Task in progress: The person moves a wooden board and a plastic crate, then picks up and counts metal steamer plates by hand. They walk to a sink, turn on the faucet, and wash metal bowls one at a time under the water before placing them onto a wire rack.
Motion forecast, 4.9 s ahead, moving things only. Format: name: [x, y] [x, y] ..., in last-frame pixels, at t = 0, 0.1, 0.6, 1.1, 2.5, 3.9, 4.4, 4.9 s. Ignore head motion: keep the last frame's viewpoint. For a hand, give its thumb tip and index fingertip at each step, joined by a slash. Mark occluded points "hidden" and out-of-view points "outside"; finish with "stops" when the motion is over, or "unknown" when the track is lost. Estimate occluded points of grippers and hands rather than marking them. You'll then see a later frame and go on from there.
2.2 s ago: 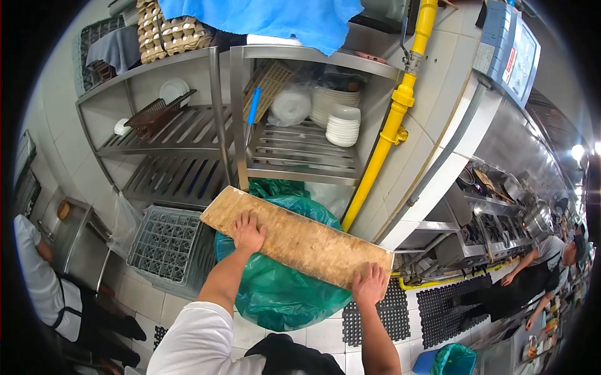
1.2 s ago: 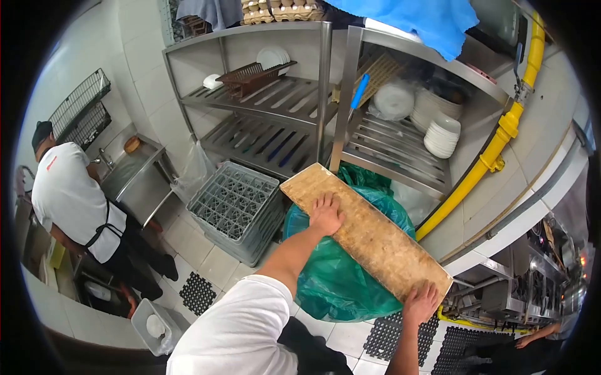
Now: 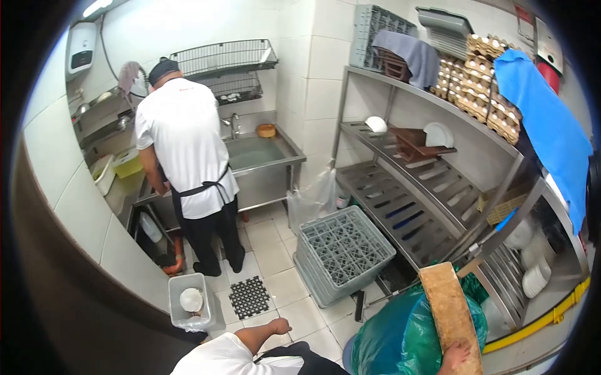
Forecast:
left hand: [291, 328]/[285, 328] [289, 322]/[284, 324] [265, 359]/[259, 359] [296, 334]/[289, 334] [294, 336]/[289, 335] unknown

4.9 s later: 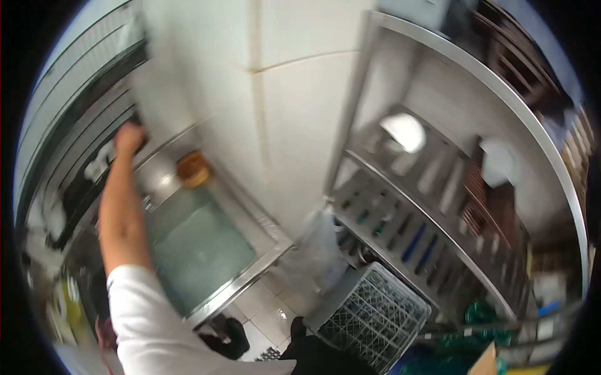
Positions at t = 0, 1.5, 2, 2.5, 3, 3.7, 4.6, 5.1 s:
stack of perforated metal steamer plates: [137, 129] [425, 365] outside outside outside outside outside outside
left hand: [137, 127]/[132, 129] [421, 371]/[421, 363] outside outside outside outside outside outside
right hand: outside/[419, 372] outside/[422, 374] outside outside outside outside outside outside

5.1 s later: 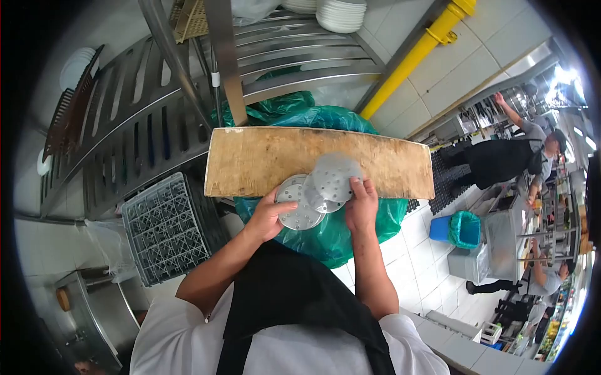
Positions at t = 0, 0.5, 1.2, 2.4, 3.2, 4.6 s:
stack of perforated metal steamer plates: [312, 195] [324, 201] [309, 220] [310, 218] [303, 222] [314, 223]
left hand: [295, 201]/[301, 182] [310, 204]/[314, 186] [297, 216]/[310, 195] [295, 219]/[307, 191] [285, 217]/[302, 191] [293, 225]/[312, 200]
right hand: [353, 177]/[352, 172] [360, 186]/[356, 186] [372, 201]/[371, 187] [342, 211]/[346, 214] [394, 200]/[394, 193] [343, 207]/[344, 207]

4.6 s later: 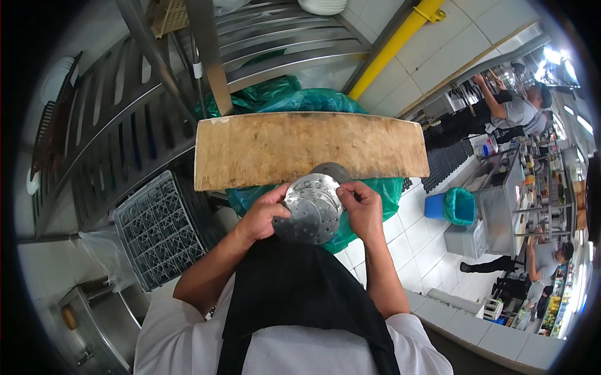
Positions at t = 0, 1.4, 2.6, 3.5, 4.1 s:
stack of perforated metal steamer plates: [311, 208] [297, 208] [297, 218] [333, 224] [347, 231]
left hand: [289, 212]/[307, 185] [280, 199]/[292, 181] [253, 182]/[265, 170] [326, 201]/[326, 194] [342, 214]/[344, 205]
right hand: [339, 189]/[340, 190] [378, 177]/[374, 179] [328, 225]/[325, 208] [351, 211]/[349, 198] [370, 205]/[355, 200]

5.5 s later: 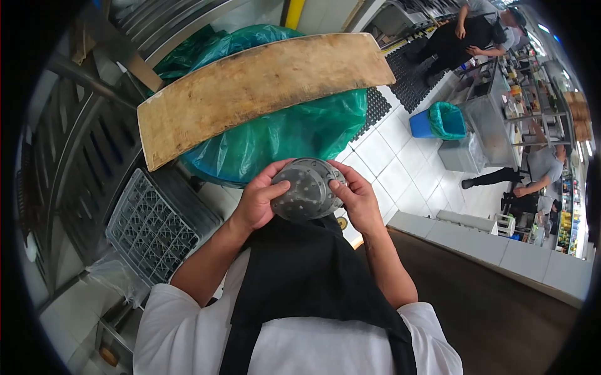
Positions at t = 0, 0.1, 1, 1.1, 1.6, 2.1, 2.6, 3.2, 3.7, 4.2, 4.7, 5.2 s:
stack of perforated metal steamer plates: [306, 189] [314, 190] [415, 196] [419, 196] [442, 184] [449, 156] [474, 157] [473, 155] [485, 149] [486, 148] [472, 153] [488, 152]
left hand: [289, 180]/[299, 160] [298, 181]/[307, 161] [406, 180]/[406, 170] [413, 181]/[411, 168] [443, 161]/[442, 177] [456, 148]/[454, 152] [478, 144]/[469, 142] [478, 144]/[466, 142] [490, 146]/[478, 135] [492, 144]/[481, 131] [475, 153]/[463, 141] [489, 153]/[480, 139]
right hand: [333, 180]/[329, 161] [341, 185]/[337, 167] [430, 199]/[428, 182] [434, 200]/[430, 182] [450, 194]/[446, 173] [454, 166]/[458, 149] [481, 165]/[482, 143] [487, 162]/[477, 141] [492, 164]/[490, 136] [489, 165]/[491, 136] [481, 164]/[478, 140] [494, 167]/[495, 141]

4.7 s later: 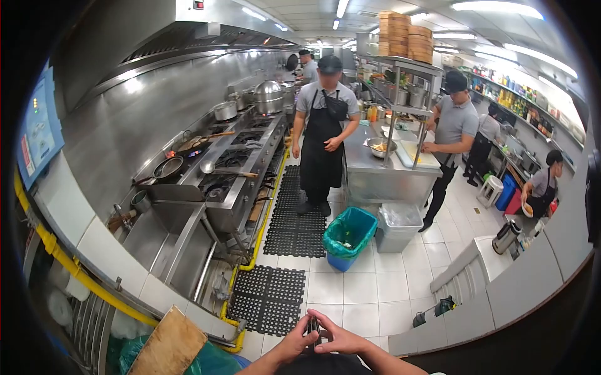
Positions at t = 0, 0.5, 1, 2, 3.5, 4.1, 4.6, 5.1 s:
stack of perforated metal steamer plates: [314, 333] [317, 327] [319, 324] [315, 327] [297, 322] [296, 326] [295, 319] [318, 290]
left hand: [315, 332]/[312, 313] [316, 329]/[313, 305] [316, 329]/[312, 296] [314, 327]/[316, 304] [294, 319]/[300, 300] [292, 313]/[296, 312] [279, 301]/[300, 308] [300, 272]/[323, 276]
right hand: [317, 350]/[312, 308] [324, 349]/[321, 297] [328, 350]/[326, 292] [322, 345]/[319, 301] [306, 336]/[306, 307] [302, 331]/[301, 321] [298, 327]/[300, 323] [326, 300]/[322, 290]

